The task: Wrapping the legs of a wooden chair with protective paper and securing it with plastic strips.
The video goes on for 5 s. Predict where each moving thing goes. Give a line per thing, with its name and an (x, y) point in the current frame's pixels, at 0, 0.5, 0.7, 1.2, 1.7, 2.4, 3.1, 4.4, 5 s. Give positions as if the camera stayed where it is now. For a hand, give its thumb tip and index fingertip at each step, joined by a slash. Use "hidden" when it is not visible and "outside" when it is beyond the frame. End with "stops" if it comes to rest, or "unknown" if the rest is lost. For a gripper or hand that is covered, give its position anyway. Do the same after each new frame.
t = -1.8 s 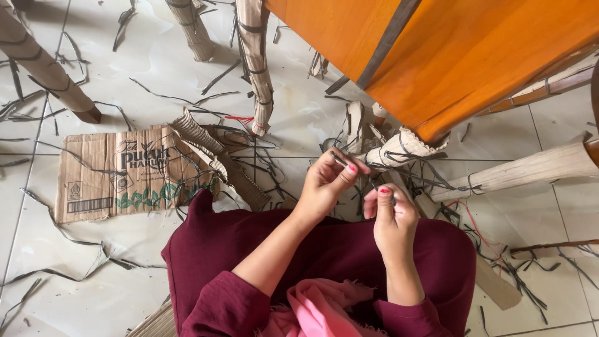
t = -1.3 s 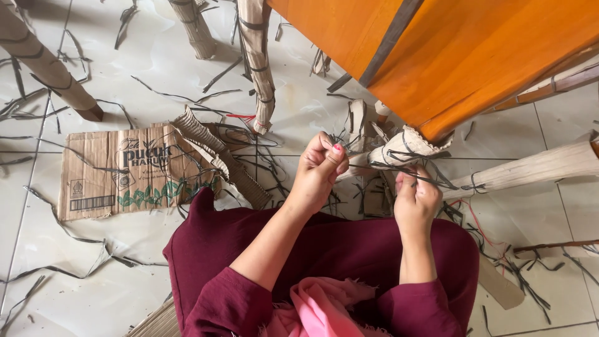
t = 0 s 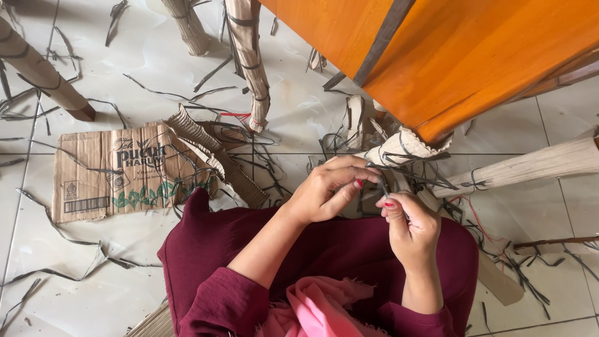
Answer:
gray plastic strip: (382, 183) (376, 179) (371, 180) (373, 172) (373, 169) (371, 165) (370, 171) (375, 164) (375, 164)
left hand: (363, 182)/(376, 181) (372, 180)/(372, 182) (369, 179)/(370, 182) (361, 171)/(366, 169) (365, 178)/(368, 163) (369, 177)/(353, 139) (360, 180)/(348, 156) (270, 172)/(273, 156) (264, 166)/(265, 152)
right hand: (386, 197)/(377, 206) (371, 187)/(373, 185) (369, 185)/(374, 187) (376, 175)/(375, 180) (380, 172)/(373, 178) (376, 176)/(375, 178) (378, 178)/(382, 192) (305, 208)/(304, 202) (292, 196)/(293, 197)

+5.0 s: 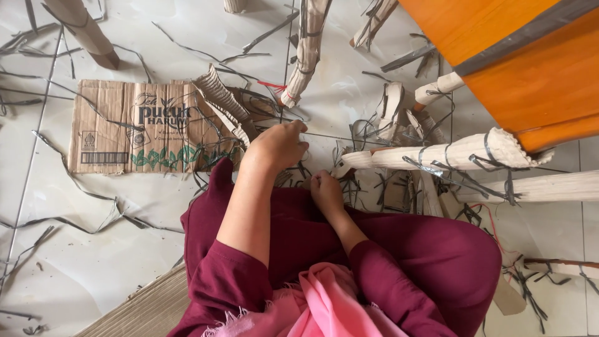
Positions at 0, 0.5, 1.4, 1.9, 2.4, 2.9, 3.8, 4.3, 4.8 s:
gray plastic strip: hidden (352, 165) (403, 173) (394, 150) (375, 142) (375, 163) (406, 170) (418, 191) (411, 181)
left hand: (299, 146)/(301, 131) (347, 172)/(357, 166) (400, 166)/(402, 153) (403, 157)/(398, 147) (397, 152)/(383, 131) (388, 151)/(383, 135) (405, 202)/(404, 194) (401, 191)/(406, 190) (397, 182)/(402, 185)
right hand: (314, 179)/(314, 180) (349, 175)/(346, 176) (428, 178)/(431, 175) (398, 180)/(412, 163) (383, 163)/(397, 147) (388, 161)/(396, 153) (406, 182)/(403, 183) (399, 200)/(395, 201) (414, 186)/(412, 182)

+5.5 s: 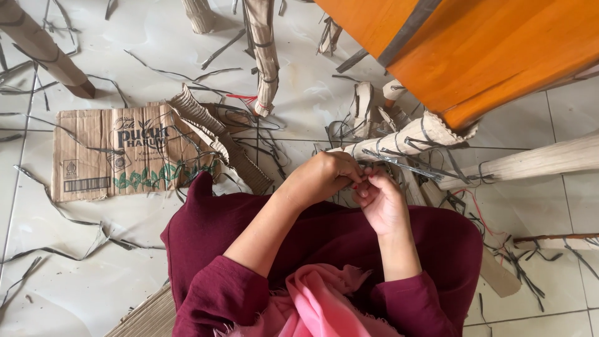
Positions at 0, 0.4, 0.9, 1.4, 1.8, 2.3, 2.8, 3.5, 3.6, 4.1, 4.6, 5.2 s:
left hand: (353, 181)/(358, 184) (357, 181)/(350, 181) (339, 155)/(325, 169) (359, 157)/(350, 159) (361, 169)/(361, 167) (364, 171)/(364, 164) (363, 171)/(363, 165) (360, 167)/(359, 167) (359, 166)/(359, 163) (359, 168)/(358, 164) (357, 171)/(360, 162) (356, 176)/(354, 174)
right hand: (372, 175)/(370, 173) (372, 169)/(363, 177) (385, 161)/(379, 164) (400, 162)/(393, 166) (384, 178)/(370, 183) (352, 190)/(350, 186) (369, 175)/(371, 169) (363, 173)/(367, 172) (366, 173)/(369, 168) (366, 171)/(369, 164) (371, 174)/(378, 165) (367, 175)/(374, 168)

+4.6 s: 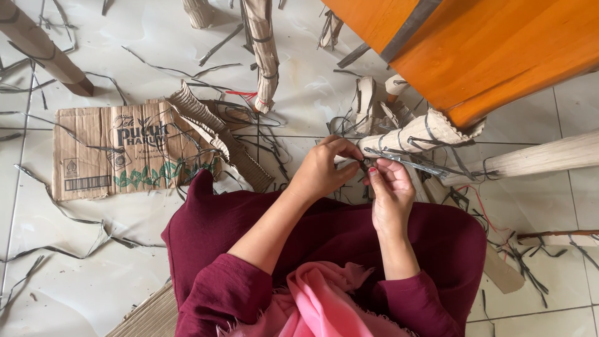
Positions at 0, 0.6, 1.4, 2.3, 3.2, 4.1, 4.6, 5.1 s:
gray plastic strip: (365, 165) (363, 166) (357, 145) stops
gray plastic strip: hidden hidden hidden hidden (309, 168) (326, 178) (363, 163) (358, 162)
left hand: (357, 167)/(360, 158) (355, 172)/(353, 170) (306, 150)/(307, 141) (298, 167)/(298, 156) (316, 163)/(319, 165) (345, 159)/(334, 177) (333, 157)/(339, 140) (337, 147)/(330, 110)
right hand: (370, 170)/(378, 161) (366, 172)/(373, 164) (351, 188)/(357, 179) (340, 173)/(357, 164) (307, 222)/(297, 200) (325, 180)/(322, 179) (373, 189)/(377, 192) (369, 158)/(367, 155)

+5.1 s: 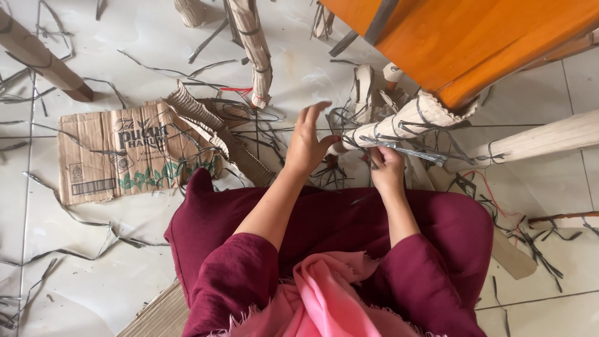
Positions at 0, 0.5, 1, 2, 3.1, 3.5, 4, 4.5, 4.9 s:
gray plastic strip: (360, 152) (358, 148) (347, 149) (346, 156) (337, 158) (348, 140) (352, 148) (348, 157) (349, 149)
left hand: (337, 138)/(329, 100) (335, 135)/(336, 133) (334, 156)/(338, 159) (342, 155)/(345, 154) (336, 133)/(333, 144) (312, 118)/(320, 129) (346, 150)/(345, 152) (349, 155)/(346, 149) (342, 155)/(346, 149)
right hand: (372, 147)/(369, 144) (360, 143)/(357, 147) (353, 159)/(351, 154) (350, 157)/(347, 160) (339, 166)/(341, 160) (374, 144)/(368, 152) (365, 166)/(364, 161) (344, 171)/(343, 167) (348, 152)/(351, 152)

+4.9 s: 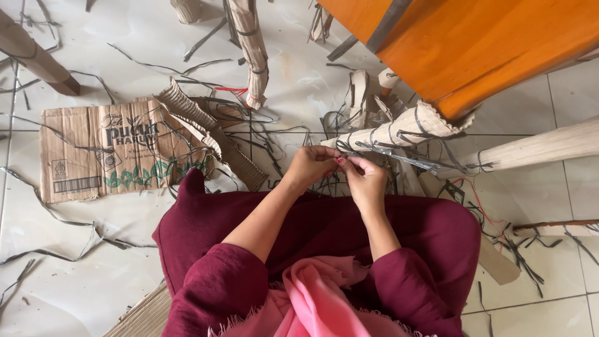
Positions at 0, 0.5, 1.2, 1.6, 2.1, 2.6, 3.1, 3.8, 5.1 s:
gray plastic strip: (342, 157) (345, 156) (347, 156) (349, 155) (347, 155) (338, 145) stops
left hand: (335, 163)/(339, 157) (337, 156)/(336, 157) (336, 163)/(337, 160) (337, 161)/(340, 158) (336, 163)/(337, 161) (308, 140)/(311, 137) (296, 143)/(298, 135) (295, 153)/(296, 146) (297, 122)/(301, 117)
right hand: (341, 160)/(343, 160) (345, 163)/(346, 158) (347, 160)/(351, 155) (350, 163)/(351, 154) (348, 164)/(351, 159) (358, 173)/(361, 164) (327, 178)/(331, 180) (341, 161)/(339, 168) (330, 201)/(331, 199)

